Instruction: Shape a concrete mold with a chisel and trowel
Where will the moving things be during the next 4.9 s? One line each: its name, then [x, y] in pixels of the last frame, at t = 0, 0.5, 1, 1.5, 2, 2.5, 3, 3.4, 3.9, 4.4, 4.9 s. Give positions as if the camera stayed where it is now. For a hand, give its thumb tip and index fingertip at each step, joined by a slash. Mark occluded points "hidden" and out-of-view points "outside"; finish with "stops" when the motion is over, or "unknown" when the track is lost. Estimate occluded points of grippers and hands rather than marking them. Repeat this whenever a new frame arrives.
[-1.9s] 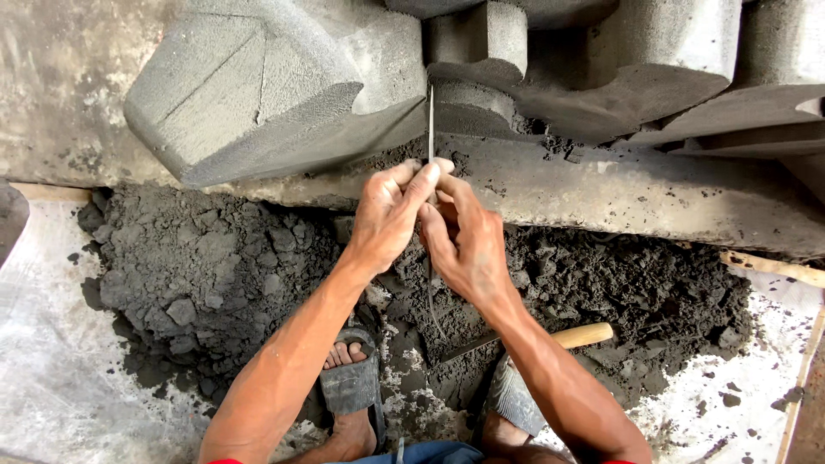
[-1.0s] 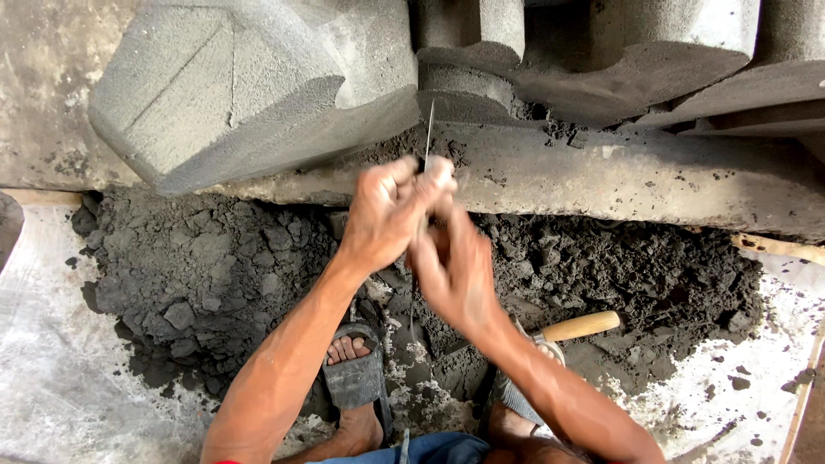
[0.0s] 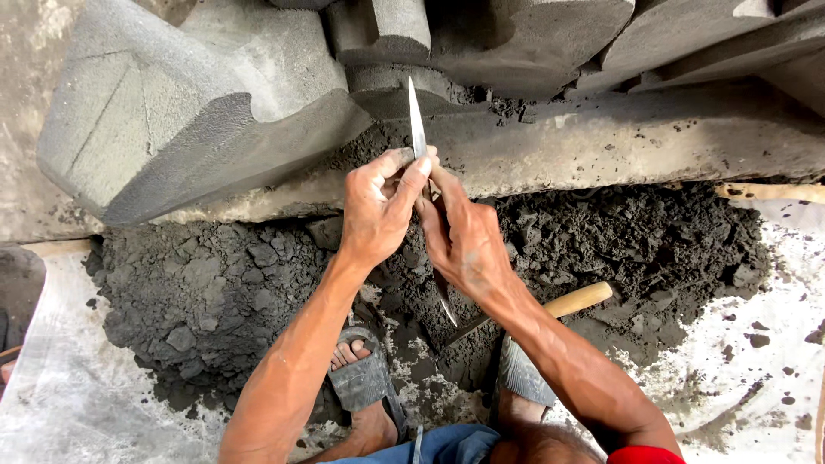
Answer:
double-ended metal sculpting chisel: [429, 202] [433, 193] [445, 206] [467, 224] [438, 192] [449, 254] [446, 195] [456, 193] [491, 205] [482, 195] [478, 243]
left hand: [426, 160]/[436, 157] [433, 150]/[441, 146] [453, 160]/[458, 161] [470, 184]/[459, 184] [442, 153]/[445, 164] [446, 161]/[448, 176] [456, 159]/[445, 177] [464, 156]/[457, 174] [487, 168]/[477, 188] [486, 163]/[471, 191] [464, 143]/[465, 167]
right hand: [426, 205]/[424, 166] [431, 190]/[426, 154] [446, 199]/[442, 168] [463, 228]/[457, 206] [441, 188]/[431, 160] [449, 252]/[437, 237] [450, 190]/[438, 174] [457, 185]/[448, 171] [486, 212]/[487, 196] [481, 187]/[480, 180] [479, 234]/[474, 229]

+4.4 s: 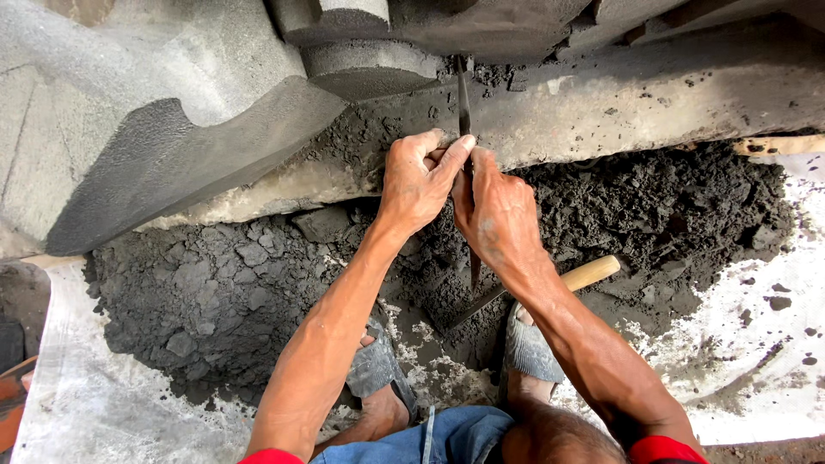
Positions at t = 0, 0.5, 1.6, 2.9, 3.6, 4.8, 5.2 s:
double-ended metal sculpting chisel: [469, 178] [467, 230] [449, 177] [448, 187] [534, 246] [480, 181] [479, 172]
left hand: [470, 142]/[456, 174] [443, 123]/[447, 148] [450, 132]/[446, 163] [448, 138]/[434, 172] [546, 184]/[514, 216] [472, 140]/[471, 144] [471, 129]/[473, 135]
right hand: [467, 169]/[466, 161] [468, 220]/[464, 215] [447, 171]/[437, 172] [444, 196]/[446, 201] [526, 247]/[523, 230] [480, 191]/[481, 156] [475, 180]/[474, 148]

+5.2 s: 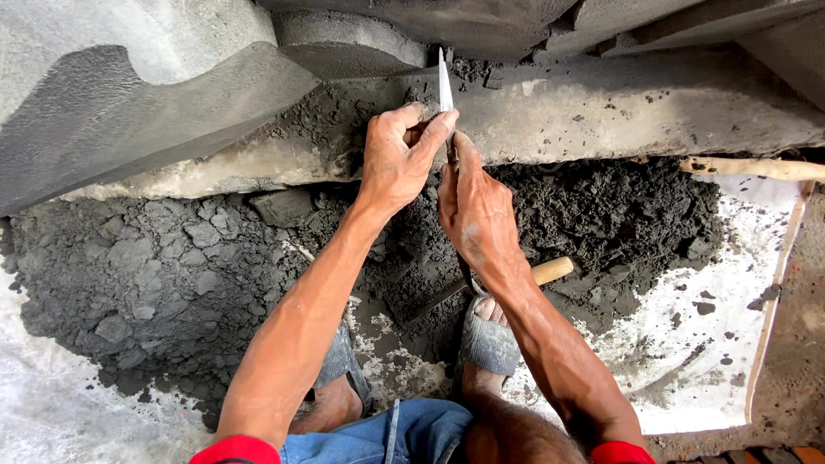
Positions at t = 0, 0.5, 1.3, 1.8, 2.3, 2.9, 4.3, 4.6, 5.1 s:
double-ended metal sculpting chisel: [452, 165] [452, 163] [443, 167] [447, 159] [443, 162] [442, 169] [562, 131] [546, 127] [545, 124]
left hand: [448, 121]/[448, 127] [454, 114]/[452, 124] [450, 131]/[445, 156] [446, 117]/[443, 142] [450, 113]/[444, 140] [459, 109]/[433, 142] [560, 182]/[543, 149] [556, 166]/[531, 120] [546, 158]/[523, 120]
right hand: [448, 172]/[449, 140] [453, 167]/[450, 136] [442, 183]/[444, 150] [445, 166]/[445, 136] [449, 164]/[445, 137] [447, 153]/[440, 139] [564, 132]/[555, 114] [543, 123]/[536, 101] [536, 115]/[534, 98]

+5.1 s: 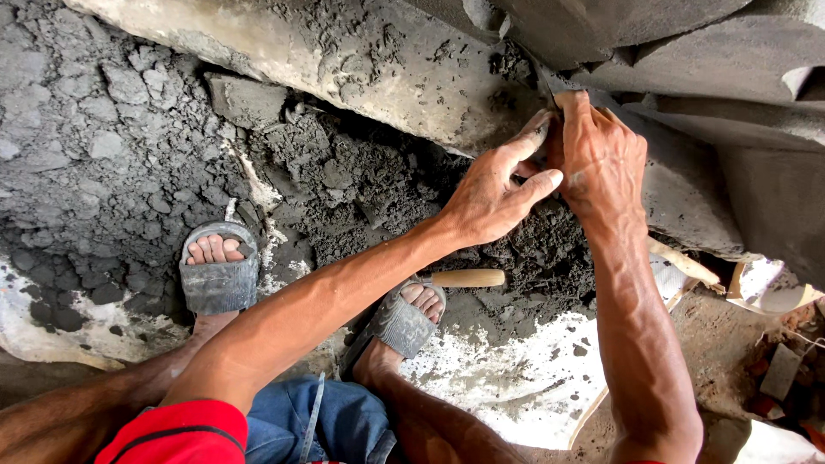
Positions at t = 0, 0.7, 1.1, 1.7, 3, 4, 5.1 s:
double-ended metal sculpting chisel: [565, 139] [577, 141] [606, 175] [581, 184] [533, 170] [526, 182] [561, 171]
left hand: [561, 171]/[545, 125] [577, 194]/[569, 141] [565, 218]/[562, 181] [582, 241]/[564, 198] [563, 154]/[545, 157] [549, 155]/[526, 167] [587, 151]/[539, 172]
right hand: [557, 127]/[562, 110] [569, 138]/[579, 115] [602, 153]/[599, 147] [578, 185]/[588, 166] [535, 170]/[535, 160] [523, 184]/[520, 175] [536, 177]/[574, 152]

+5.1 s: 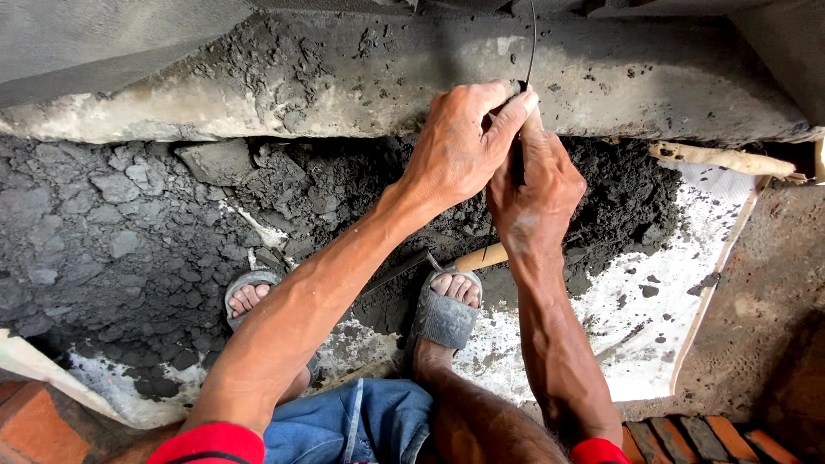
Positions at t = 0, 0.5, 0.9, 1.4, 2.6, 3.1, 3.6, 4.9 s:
double-ended metal sculpting chisel: [522, 126] [521, 117] [520, 210] [511, 163] [534, 164] [536, 157] [529, 144] [540, 193]
left hand: [535, 97]/[495, 138] [530, 84]/[489, 120] [507, 167]/[484, 188] [509, 93]/[503, 115] [520, 62]/[518, 73] [543, 120]/[504, 150] [537, 95]/[484, 125] [523, 155]/[488, 181]
right hand: [504, 139]/[534, 98] [495, 124]/[526, 85] [511, 203]/[520, 177] [515, 149]/[516, 113] [539, 155]/[522, 143] [527, 162]/[541, 128] [521, 140]/[540, 101] [537, 185]/[531, 164]

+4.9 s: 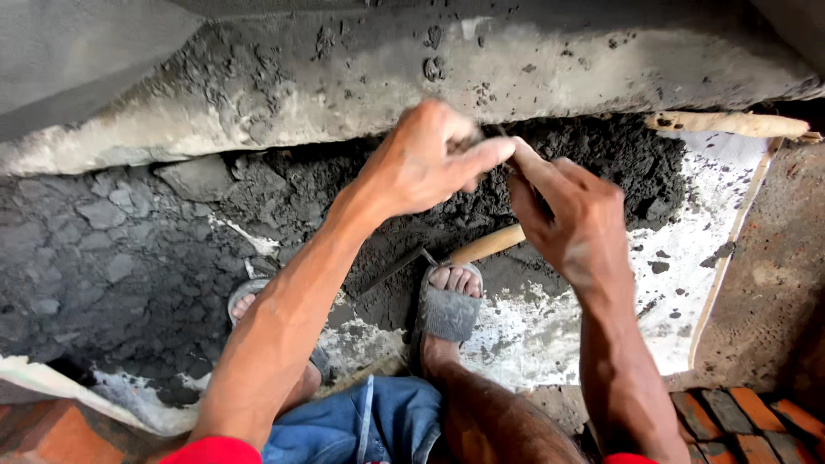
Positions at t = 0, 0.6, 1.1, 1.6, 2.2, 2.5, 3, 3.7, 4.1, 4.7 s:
double-ended metal sculpting chisel: [526, 183] [463, 235] [446, 143] [445, 138] [433, 182] [442, 243] [452, 230] [470, 156] [460, 145] [455, 122]
left hand: [500, 147]/[465, 178] [412, 90]/[397, 132] [443, 116]/[433, 109] [437, 100]/[435, 87] [433, 127]/[417, 136] [448, 162]/[418, 180] [435, 169]/[418, 216] [482, 144]/[499, 129] [471, 107]/[491, 87] [468, 85]/[482, 64]
right hand: [522, 175]/[513, 154] [455, 225]/[448, 204] [452, 139]/[440, 124] [458, 124]/[446, 111] [441, 176]/[424, 167] [440, 230]/[435, 202] [444, 239]/[438, 233] [461, 170]/[465, 134] [457, 151]/[459, 111] [454, 128]/[449, 91]

